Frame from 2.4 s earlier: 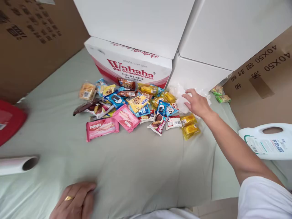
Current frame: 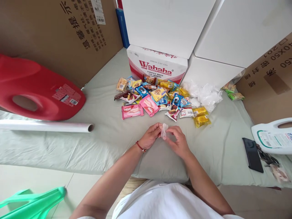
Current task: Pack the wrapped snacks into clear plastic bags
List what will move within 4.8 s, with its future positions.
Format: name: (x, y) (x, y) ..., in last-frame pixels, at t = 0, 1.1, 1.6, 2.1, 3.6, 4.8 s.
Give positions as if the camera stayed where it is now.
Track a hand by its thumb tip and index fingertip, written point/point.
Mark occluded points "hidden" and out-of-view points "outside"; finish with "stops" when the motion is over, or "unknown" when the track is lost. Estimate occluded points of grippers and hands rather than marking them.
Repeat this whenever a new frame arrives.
clear plastic wrap sheet: (164, 131) (172, 128) (169, 121) (170, 128) (169, 129) (171, 138)
left hand: (163, 127)/(162, 132) (161, 128)/(158, 128) (158, 124)/(154, 124) (159, 125)/(159, 123) (163, 129)/(162, 132) (149, 127)/(148, 129)
right hand: (166, 136)/(167, 134) (188, 129)/(188, 127) (182, 134)/(179, 133) (177, 145)/(167, 141) (168, 137)/(169, 135) (202, 136)/(202, 136)

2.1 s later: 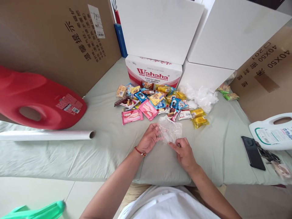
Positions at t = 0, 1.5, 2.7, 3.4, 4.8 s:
clear plastic wrap sheet: (170, 130) (169, 131) (171, 139) (169, 136) (168, 141)
left hand: (158, 127)/(158, 126) (163, 131)/(162, 134) (149, 129)/(148, 131) (150, 129)/(150, 132) (149, 134)/(146, 136)
right hand: (177, 146)/(167, 143) (168, 139)/(169, 137) (201, 136)/(202, 136) (189, 132)/(188, 130) (180, 160)/(174, 158)

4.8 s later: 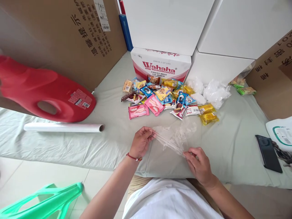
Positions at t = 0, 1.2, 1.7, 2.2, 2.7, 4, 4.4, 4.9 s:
clear plastic wrap sheet: (173, 137) (164, 140) (164, 137) (171, 139) (170, 143) (168, 148) (168, 153) (167, 152)
pink wafer packet: (155, 105) (155, 105) (155, 105) (155, 105) (155, 105) (168, 128) (168, 138) (166, 134)
left hand: (154, 130)/(151, 131) (153, 134)/(154, 140) (137, 128)/(137, 133) (159, 137)/(160, 128) (157, 142)/(158, 128) (156, 135)/(154, 123) (155, 134)/(154, 123) (152, 134)/(153, 123)
right hand: (186, 157)/(179, 155) (167, 133)/(167, 135) (185, 130)/(187, 133) (189, 128)/(188, 130) (196, 153)/(197, 151) (174, 129)/(170, 124) (170, 146)/(167, 133) (168, 142)/(164, 131)

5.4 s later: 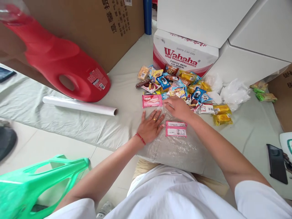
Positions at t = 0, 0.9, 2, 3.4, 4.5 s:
clear plastic wrap sheet: (173, 143) (175, 145) (179, 133) (169, 123) (187, 129)
pink wafer packet: (152, 100) (175, 127) (179, 127) stops
left hand: (164, 125)/(165, 115) (163, 124)/(165, 115) (151, 149)/(154, 150) (172, 129)/(177, 126) (171, 126)/(170, 130)
right hand: (164, 106)/(162, 105) (179, 135)/(173, 127) (205, 142)/(200, 143) (179, 120)/(178, 121) (177, 139)/(170, 135)

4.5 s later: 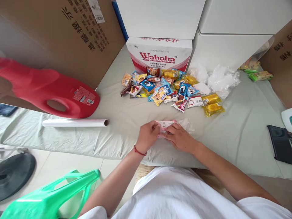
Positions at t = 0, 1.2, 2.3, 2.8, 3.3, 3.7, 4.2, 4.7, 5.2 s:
clear plastic wrap sheet: (172, 127) (181, 125) (264, 85) (258, 75) (262, 77) stops
pink wafer packet: (167, 128) (181, 125) (264, 85) (258, 75) (262, 77) stops
pink wafer packet: (167, 126) (182, 126) (264, 85) (258, 75) (262, 77) stops
clear plastic wrap sheet: (203, 89) (203, 89) (203, 89) (203, 89) (199, 87) (193, 106) (183, 128) (180, 121) (174, 119)
left hand: (158, 126)/(158, 130) (188, 146)/(192, 144) unknown
right hand: (167, 138)/(159, 136) (195, 131)/(187, 129) (266, 80)/(267, 81) (275, 69)/(269, 72) (204, 86)/(202, 87) (195, 105)/(196, 108) (193, 127)/(191, 127) (197, 119)/(197, 119) (176, 123)/(175, 123)

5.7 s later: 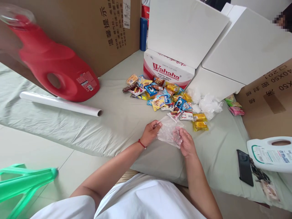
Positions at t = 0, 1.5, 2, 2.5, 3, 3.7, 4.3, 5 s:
clear plastic wrap sheet: (170, 131) (166, 139) (171, 137) (158, 136) (154, 149) (155, 141) (162, 145) (169, 142)
left hand: (163, 124)/(160, 127) (158, 133)/(155, 133) (163, 125)/(158, 130) (138, 125)/(134, 133) (140, 133)/(137, 142) (157, 145)/(153, 139) (144, 122)/(145, 124) (148, 121)/(146, 123)
right hand: (181, 130)/(177, 130) (183, 134)/(180, 131) (163, 137)/(159, 138) (184, 157)/(179, 156) (168, 158)/(170, 143) (158, 135)/(158, 139) (181, 130)/(180, 133) (147, 159)/(144, 147)

